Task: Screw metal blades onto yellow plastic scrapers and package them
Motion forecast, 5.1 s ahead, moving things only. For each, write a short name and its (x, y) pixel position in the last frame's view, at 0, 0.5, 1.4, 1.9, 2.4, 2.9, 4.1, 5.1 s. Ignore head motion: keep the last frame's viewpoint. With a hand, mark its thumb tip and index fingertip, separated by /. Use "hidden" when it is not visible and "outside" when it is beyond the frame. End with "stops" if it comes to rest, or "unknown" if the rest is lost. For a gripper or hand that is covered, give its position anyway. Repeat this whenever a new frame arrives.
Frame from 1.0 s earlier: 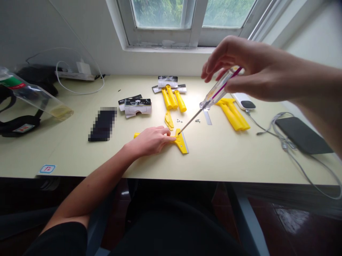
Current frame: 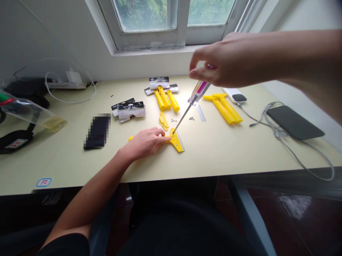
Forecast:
screwdriver with clear purple handle: (192, 100) (187, 100) (209, 91) (215, 90) (204, 117) (219, 112) (228, 109) (228, 109)
left hand: (163, 141)/(172, 141) (163, 141)/(172, 140) (164, 141)/(171, 141) (164, 141)/(171, 140) (163, 142)/(171, 141) (165, 143)/(171, 142) (189, 130)/(190, 123) (192, 122)/(194, 122)
right hand: (190, 80)/(193, 74) (193, 92)/(181, 80) (217, 73)/(214, 70) (222, 76)/(219, 70) (217, 123)/(214, 126) (234, 115)/(235, 116) (241, 109)/(243, 106) (242, 110)/(243, 108)

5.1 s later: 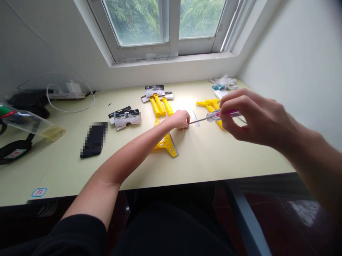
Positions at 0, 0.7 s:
screwdriver with clear purple handle: (213, 117) (233, 120)
right hand: (226, 117)/(224, 115) (250, 121)/(258, 115)

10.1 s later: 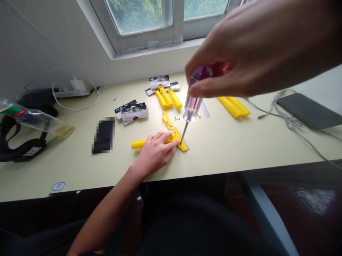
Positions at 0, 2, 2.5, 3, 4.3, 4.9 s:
screwdriver with clear purple handle: (190, 112) (192, 108) (191, 108) (190, 109) (216, 90) (240, 93)
yellow plastic scraper body: (159, 142) (159, 142) (159, 142) (159, 142) (159, 142) (160, 135)
left hand: (173, 148)/(179, 143) (187, 150)/(179, 147) (187, 150)/(180, 147) (187, 150)/(179, 147) (184, 147)/(183, 142) (169, 138)/(174, 128)
right hand: (193, 91)/(206, 85) (191, 98)/(179, 84) unknown

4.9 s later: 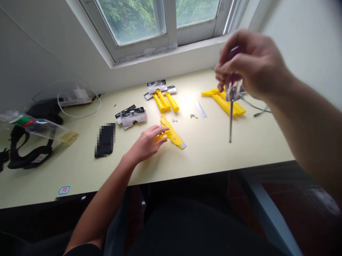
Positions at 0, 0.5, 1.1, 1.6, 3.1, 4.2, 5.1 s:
screwdriver with clear purple handle: (232, 94) (211, 133) stops
yellow plastic scraper body: (158, 137) (151, 131) (150, 133) (145, 133) (142, 133) (151, 134) (154, 136)
metal scraper blade: (181, 142) (179, 139) (200, 110) stops
yellow plastic clamp plate: (177, 140) (177, 140) (177, 140) (176, 140) (162, 122) stops
left hand: (167, 140)/(170, 130) (156, 135)/(156, 123) (156, 136)/(158, 126) (151, 133)/(153, 123) (149, 134)/(149, 132) (157, 136)/(156, 134) (162, 137)/(161, 135)
right hand: (219, 71)/(221, 65) (186, 152)/(174, 136) (204, 119)/(203, 109) (183, 154)/(179, 142) (177, 146)/(179, 136) (173, 132)/(175, 131) (171, 135)/(170, 137)

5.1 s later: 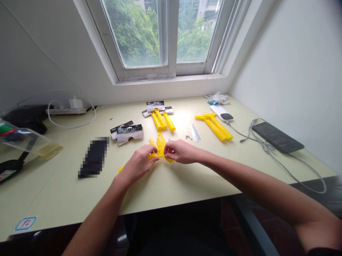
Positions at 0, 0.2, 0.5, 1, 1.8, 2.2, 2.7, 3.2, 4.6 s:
yellow plastic scraper body: (150, 156) (151, 156) (151, 156) (158, 147) (229, 126) stops
yellow scraper with fitted blade: (168, 121) (168, 121) (168, 121) (168, 121) (168, 121) (168, 121) (168, 121) hidden (162, 156)
black and white cardboard sleeve: (166, 111) (166, 111) (166, 111) (166, 111) (166, 111) (166, 111) (166, 111) hidden (168, 138)
left hand: (158, 157)/(157, 155) (158, 158)/(157, 156) (159, 158)/(157, 155) (165, 150)/(160, 152) (162, 154)/(167, 145) (158, 156)/(160, 148) (157, 150)/(158, 149) (160, 148)/(160, 147) (158, 135)/(152, 128)
right hand: (168, 156)/(167, 157) (172, 150)/(172, 152) (188, 138)/(186, 139) (176, 146)/(178, 149) (215, 101)/(218, 103) (183, 128)/(185, 129) (179, 144)/(178, 144) unknown

